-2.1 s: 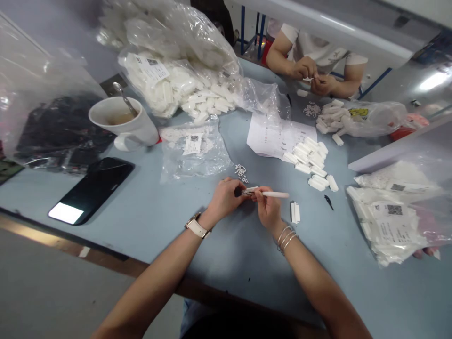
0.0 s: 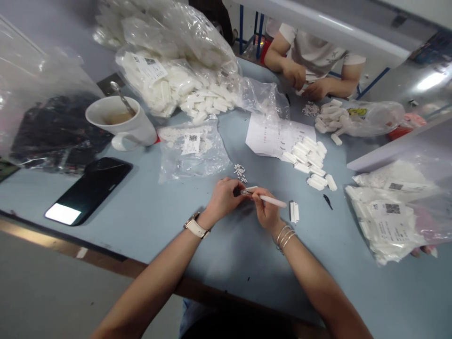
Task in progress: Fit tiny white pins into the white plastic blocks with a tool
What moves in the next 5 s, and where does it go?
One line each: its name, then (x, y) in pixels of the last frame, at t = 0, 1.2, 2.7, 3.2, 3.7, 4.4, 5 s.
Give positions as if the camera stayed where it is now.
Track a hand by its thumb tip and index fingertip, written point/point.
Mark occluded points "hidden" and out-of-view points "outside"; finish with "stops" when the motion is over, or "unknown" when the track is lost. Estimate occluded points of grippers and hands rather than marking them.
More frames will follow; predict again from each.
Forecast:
white-handled pin tool: (270, 200) (270, 196) (255, 201) (255, 182) (259, 207) (264, 208) (260, 205)
white plastic block: (248, 191) (248, 191) (285, 180) (289, 167) stops
white plastic block: (294, 212) (294, 212) (294, 212) (295, 213) (293, 189) (248, 188) (247, 189)
left hand: (245, 193)/(243, 193) (247, 194)/(244, 192) (280, 179)/(286, 178) (286, 209)/(303, 213) (293, 198)/(290, 190) (255, 193)/(246, 187) (237, 179)/(239, 180)
right hand: (255, 196)/(249, 198) (256, 194)/(251, 195) (254, 194)/(251, 194) (265, 174)/(260, 182) (252, 191)/(251, 191) (253, 197)/(256, 200) (253, 194)/(252, 196)

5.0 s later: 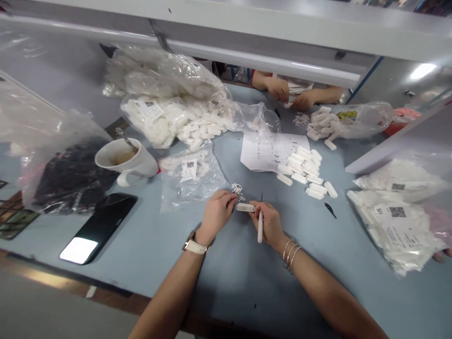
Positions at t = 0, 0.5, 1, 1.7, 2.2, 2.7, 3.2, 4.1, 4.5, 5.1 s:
left hand: (236, 198)/(238, 198) (234, 195)/(235, 197) (239, 199)/(239, 204) (241, 202)/(242, 205) (242, 204)/(240, 200) (236, 198)/(238, 198) (236, 197)/(238, 197) (240, 204)/(240, 206) (241, 206)/(241, 208) (244, 210)/(241, 204)
right hand: (252, 211)/(251, 214) (252, 211)/(249, 214) (252, 210)/(250, 213) (251, 212)/(256, 219) (251, 213)/(252, 220) (249, 216)/(254, 223) (249, 215)/(255, 222) (251, 213)/(248, 212) stops

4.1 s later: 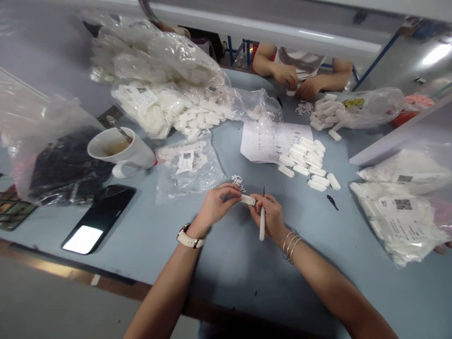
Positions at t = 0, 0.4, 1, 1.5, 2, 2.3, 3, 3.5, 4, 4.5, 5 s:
right hand: (251, 205)/(249, 204) (253, 204)/(247, 198) (252, 205)/(247, 201) (255, 202)/(261, 209) stops

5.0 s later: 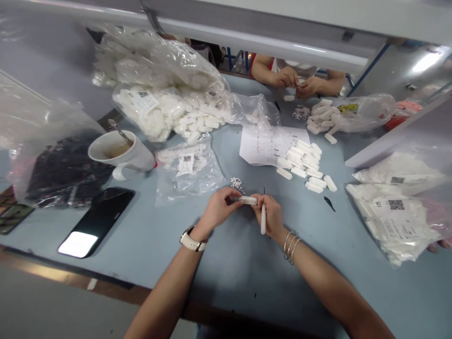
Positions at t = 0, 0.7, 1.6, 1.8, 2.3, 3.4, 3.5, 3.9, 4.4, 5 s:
left hand: (241, 201)/(241, 199) (243, 199)/(245, 191) (238, 194)/(243, 195) (236, 191)/(238, 193) (243, 199)/(242, 199) (244, 198)/(243, 193) stops

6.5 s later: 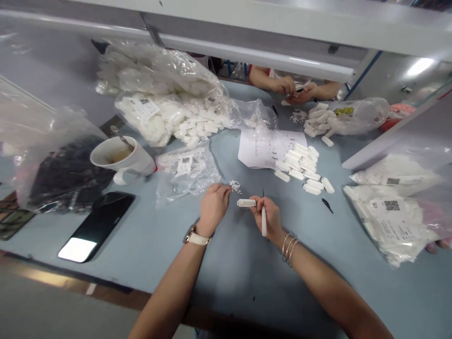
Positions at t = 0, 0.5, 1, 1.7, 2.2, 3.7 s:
left hand: (230, 189)/(231, 191) (239, 199)/(241, 200) (243, 201)/(245, 202) (243, 200)/(246, 197) (237, 194)/(240, 192) (244, 201)/(247, 204)

